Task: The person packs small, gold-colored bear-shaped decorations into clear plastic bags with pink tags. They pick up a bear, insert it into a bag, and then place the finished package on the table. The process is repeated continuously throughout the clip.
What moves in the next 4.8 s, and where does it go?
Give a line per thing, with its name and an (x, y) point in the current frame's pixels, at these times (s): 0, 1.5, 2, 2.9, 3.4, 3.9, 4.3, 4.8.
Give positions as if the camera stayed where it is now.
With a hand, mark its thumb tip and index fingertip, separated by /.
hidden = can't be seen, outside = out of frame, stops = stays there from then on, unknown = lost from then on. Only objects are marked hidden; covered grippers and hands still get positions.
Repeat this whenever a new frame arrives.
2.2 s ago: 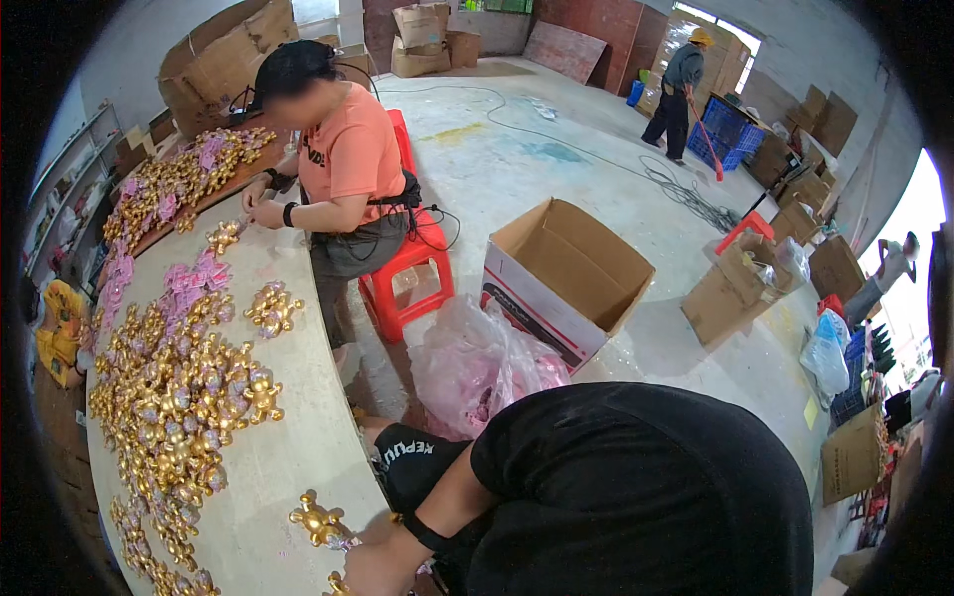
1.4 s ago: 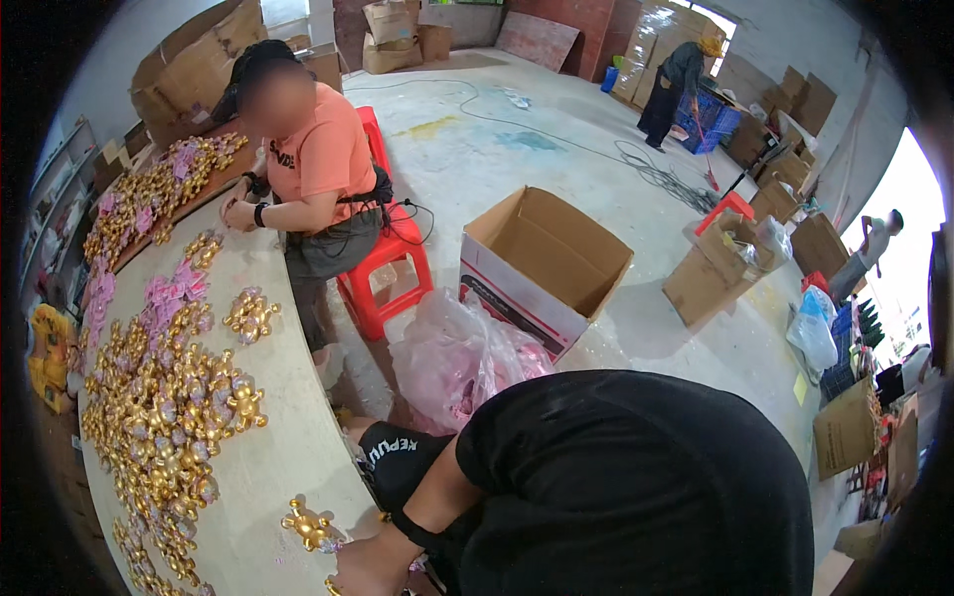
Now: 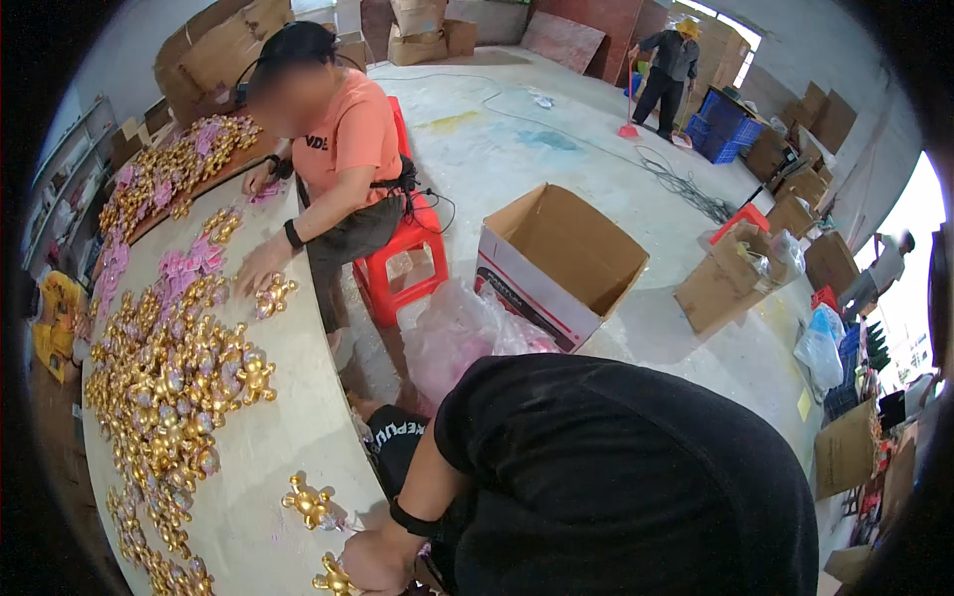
bunch of gold bears with pink tags: (316, 510) (363, 552) (358, 552) (362, 549) (366, 545) (368, 544) (375, 539) (377, 536)
gold bear with glitter head: hidden outside (408, 594) (403, 589) (409, 584) (422, 581) (441, 582) (463, 587)
left hand: outside outside (433, 595)/outside (427, 593)/(379, 589) (434, 582)/(384, 586) (445, 583)/(395, 579) (462, 585)/(414, 574) (478, 593)/(440, 578)
right hand: (368, 593)/(375, 573) (373, 574)/(368, 576) (387, 574)/(378, 576) (370, 570)/(380, 560) (420, 577)/(393, 555) (416, 558)/(413, 548) (439, 552)/(430, 543) (464, 557)/(452, 543)

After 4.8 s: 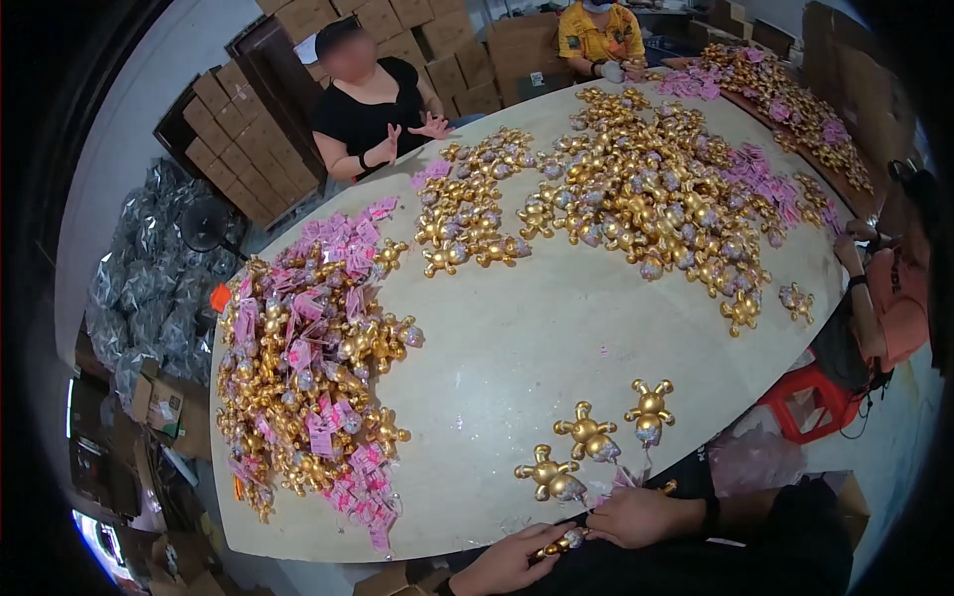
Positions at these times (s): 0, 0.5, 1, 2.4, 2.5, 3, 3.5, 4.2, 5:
bunch of gold bears with pink tags: (596, 451) (599, 451) (601, 460) (605, 459) (607, 464) (615, 469) (614, 467) (550, 474) (550, 474)
gold bear with glitter head: (563, 544) (566, 546) (574, 554) (560, 562) (561, 563) (565, 565) (536, 527) (494, 473) (494, 473)
left hand: (556, 556)/(573, 523) (558, 561)/(573, 533) (560, 569)/(581, 542) (552, 571)/(576, 549) (563, 576)/(582, 562) (574, 570)/(583, 559) (540, 537)/(540, 509) (473, 489)/(442, 446) outside
right hand: (591, 540)/(603, 526) (593, 544)/(602, 531) (597, 551)/(602, 541) (586, 559)/(590, 546) (588, 567)/(591, 554) (596, 570)/(598, 557) (572, 522)/(581, 512) (642, 464)/(650, 412) (626, 447)/(605, 404)

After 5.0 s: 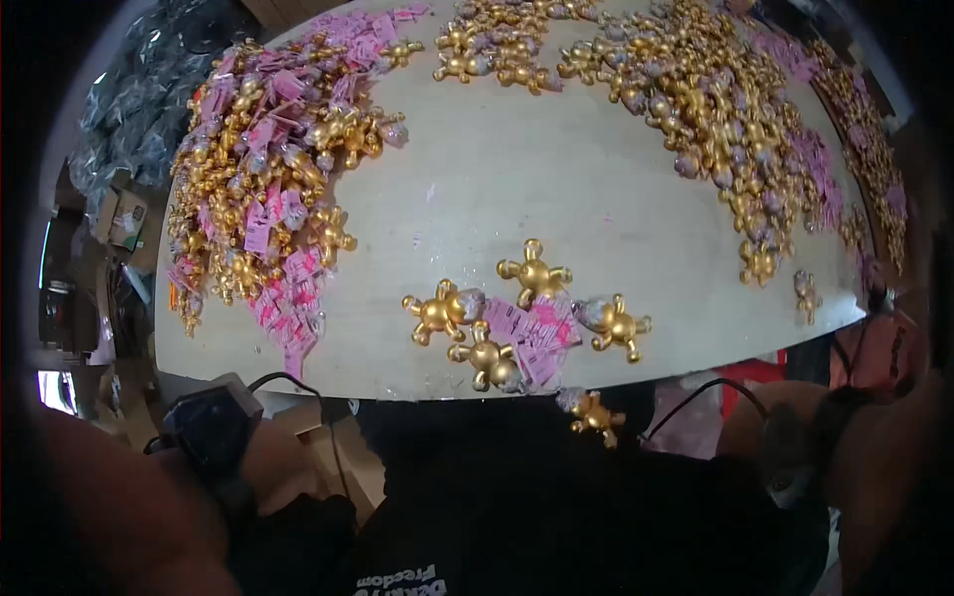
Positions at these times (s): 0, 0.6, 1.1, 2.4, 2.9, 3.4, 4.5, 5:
bunch of gold bears with pink tags: (529, 328) (542, 333) (553, 336) (541, 332) (541, 336) (543, 339) (555, 311) (547, 315)
left hand: (410, 590)/(450, 582) (475, 351)/(485, 331) (419, 445)/(413, 444) (347, 412)/(353, 399) (187, 516)/(152, 468) (86, 459)/(60, 395) (520, 290)/(518, 289) (527, 318)/(527, 289)
right hand: (674, 328)/(687, 240) (588, 423)/(606, 397) (597, 414)/(618, 410) (583, 412)/(612, 397) (598, 389)/(619, 379) (593, 392)/(603, 385) (611, 310)/(608, 308) (567, 342)/(580, 319)

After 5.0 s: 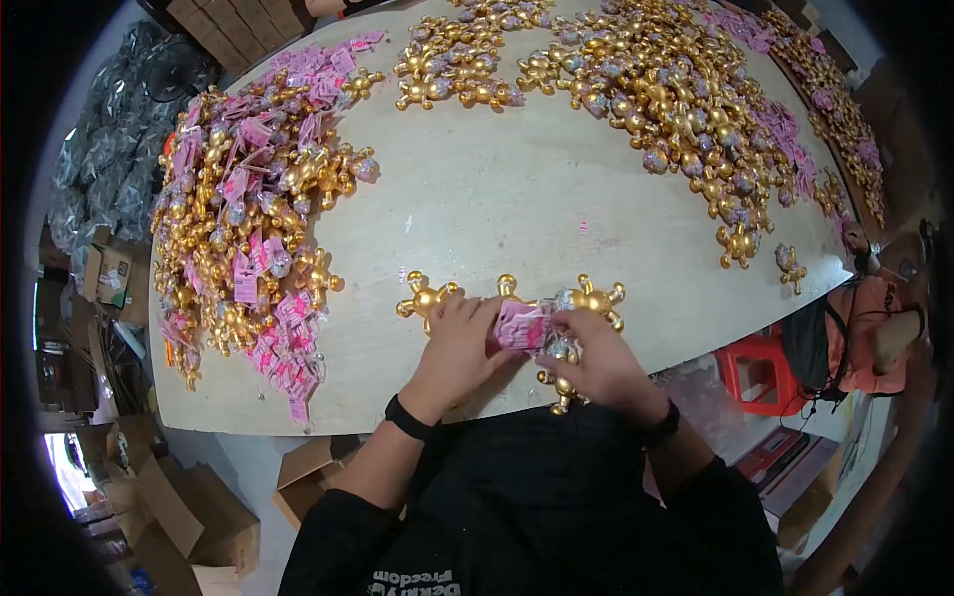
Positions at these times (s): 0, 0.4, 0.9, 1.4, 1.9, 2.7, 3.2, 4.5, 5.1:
bunch of gold bears with pink tags: (525, 328) (502, 355) (496, 363) (486, 356) (485, 350) (551, 338) (575, 333) (536, 360) (549, 327)
gold bear with glitter head: hidden hidden hidden hidden hidden hidden (665, 148) (565, 210) (504, 334)
left hand: (506, 335)/(500, 307) (476, 365)/(485, 344) (479, 348)/(488, 334) (461, 332)/(481, 321) (455, 322)/(480, 305) (477, 351)/(483, 280) (658, 160)/(667, 133) (553, 240)/(534, 160) (498, 365)/(506, 289)
right hand: (548, 351)/(557, 326) (534, 383)/(535, 368) (535, 366)/(538, 355) (524, 370)/(533, 349) (506, 390)/(519, 360) (646, 327)/(622, 307) (622, 332)/(609, 307) (546, 330)/(527, 334) (577, 339)/(562, 324)

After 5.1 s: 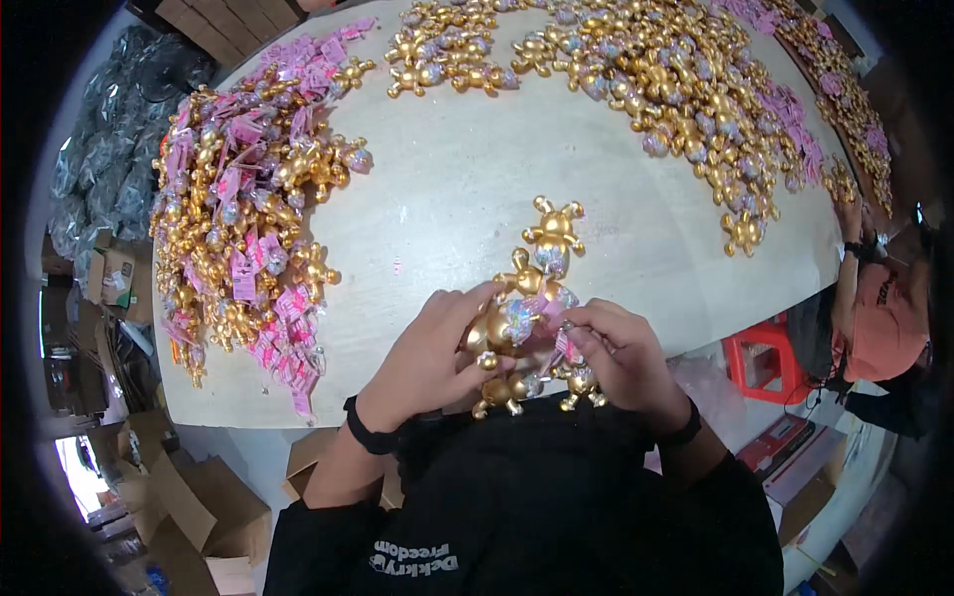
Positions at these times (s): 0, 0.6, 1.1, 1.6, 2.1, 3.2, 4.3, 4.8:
gold bear with glitter head: (498, 328) (518, 355) (529, 354) (518, 356) (520, 354) (535, 352) (533, 327) (532, 331)
left hand: (493, 358)/(500, 282) (495, 385)/(530, 318) (495, 378)/(532, 315) (482, 380)/(519, 319) (495, 379)/(522, 322) (505, 376)/(536, 326) (501, 357)/(530, 290) (503, 361)/(532, 296)
right hand: (573, 333)/(557, 317) (560, 335)/(559, 339) (572, 332)/(556, 350) (549, 334)/(548, 350) (557, 316)/(540, 345) (569, 321)/(566, 351) (573, 285)/(566, 320) (576, 288)/(559, 330)

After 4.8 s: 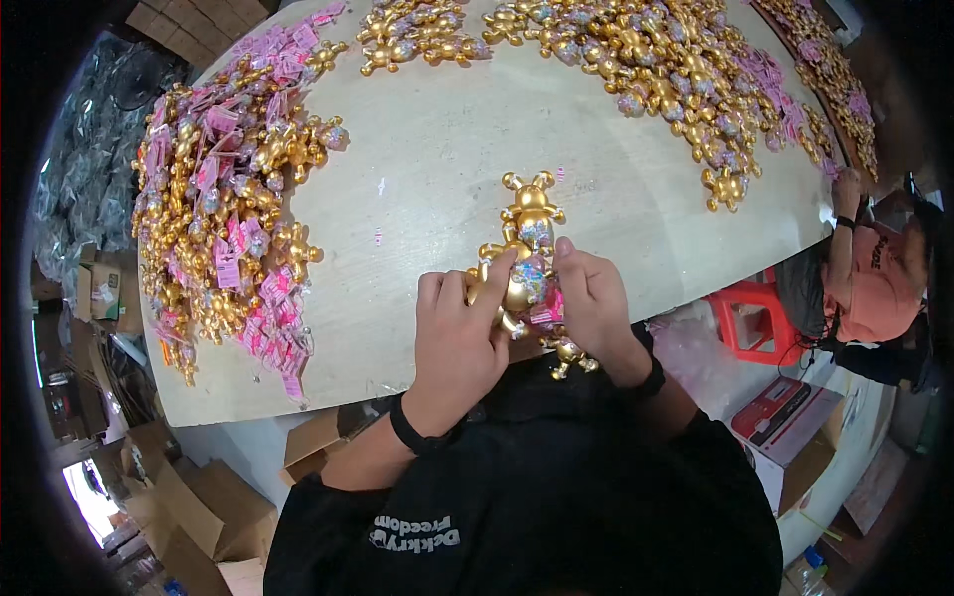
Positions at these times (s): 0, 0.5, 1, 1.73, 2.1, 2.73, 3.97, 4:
bunch of gold bears with pink tags: (540, 268) (535, 269) (523, 278) (524, 278) (474, 270) (168, 157) (171, 170) (171, 170)
gold bear with glitter head: (517, 289) (519, 305) (514, 317) hidden hidden hidden hidden hidden
pile of pink tags: (276, 331) (276, 331) (276, 331) (276, 331) (276, 331) (276, 331) (355, 292) (359, 294)
left hand: (491, 323)/(515, 252) (484, 335)/(510, 275) (485, 349)/(502, 282) (489, 301)/(453, 209) (464, 267)/(426, 196) (158, 193)/(138, 202) (293, 272)/(318, 243) (299, 270)/(324, 244)
right hand: (559, 243)/(545, 288) (550, 261)/(532, 287) (534, 274)/(540, 304) (550, 273)/(535, 230) (551, 296)/(538, 223) (616, 276)/(609, 256) (583, 292)/(576, 275) (580, 292)/(572, 276)

